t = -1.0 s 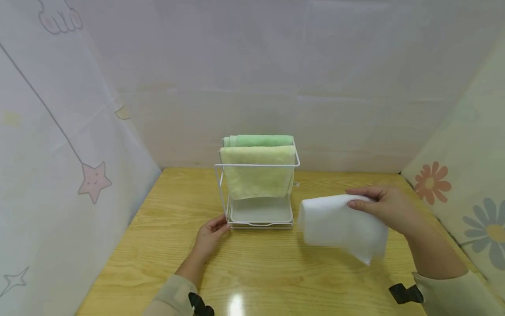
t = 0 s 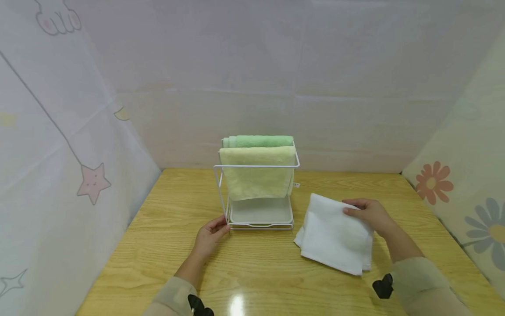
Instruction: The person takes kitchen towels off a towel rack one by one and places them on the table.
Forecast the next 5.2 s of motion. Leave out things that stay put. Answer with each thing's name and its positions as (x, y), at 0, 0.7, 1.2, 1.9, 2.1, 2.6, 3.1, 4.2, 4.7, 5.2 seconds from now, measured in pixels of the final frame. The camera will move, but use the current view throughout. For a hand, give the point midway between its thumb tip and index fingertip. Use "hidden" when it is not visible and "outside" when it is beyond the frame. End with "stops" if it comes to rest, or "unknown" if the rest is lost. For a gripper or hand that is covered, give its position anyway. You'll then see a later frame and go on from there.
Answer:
white towel: (335, 233) (333, 232) (333, 232) (334, 230) (334, 230) (336, 230) (354, 219) (383, 209) (391, 207) (395, 200)
right hand: (335, 206) (336, 205) (334, 207) (306, 233) (300, 237) (298, 240) (319, 232) (348, 220) (361, 218) (363, 214)

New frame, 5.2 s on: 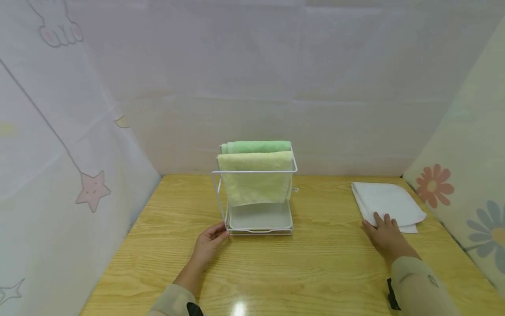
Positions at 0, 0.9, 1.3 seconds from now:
right hand: (363, 218) (327, 166) (294, 145)

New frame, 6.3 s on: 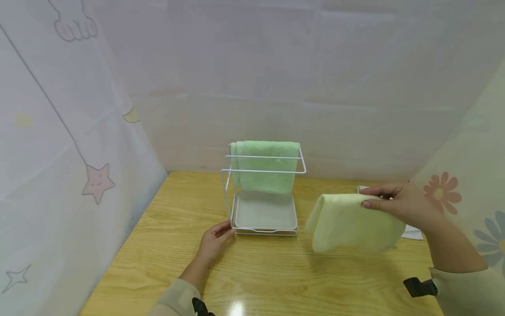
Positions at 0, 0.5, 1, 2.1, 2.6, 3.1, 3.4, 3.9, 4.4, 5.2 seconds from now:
yellow towel: hidden (355, 247) (349, 253) (339, 247) (339, 248) (339, 247) (339, 247) (341, 241) (338, 218) (339, 201)

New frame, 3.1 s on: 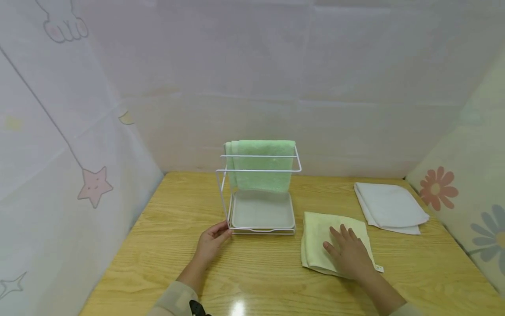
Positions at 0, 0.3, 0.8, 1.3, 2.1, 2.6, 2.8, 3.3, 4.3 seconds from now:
yellow towel: (336, 245) (337, 244) (338, 239) (335, 216) (334, 199) (333, 197) (320, 200) stops
right hand: (321, 236) (315, 250) (312, 247) (313, 227) (313, 209) (315, 206) (316, 202) (312, 169) (261, 138)

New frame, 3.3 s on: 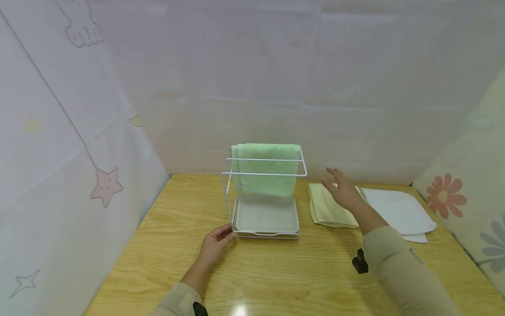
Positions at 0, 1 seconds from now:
right hand: (318, 173) (266, 141)

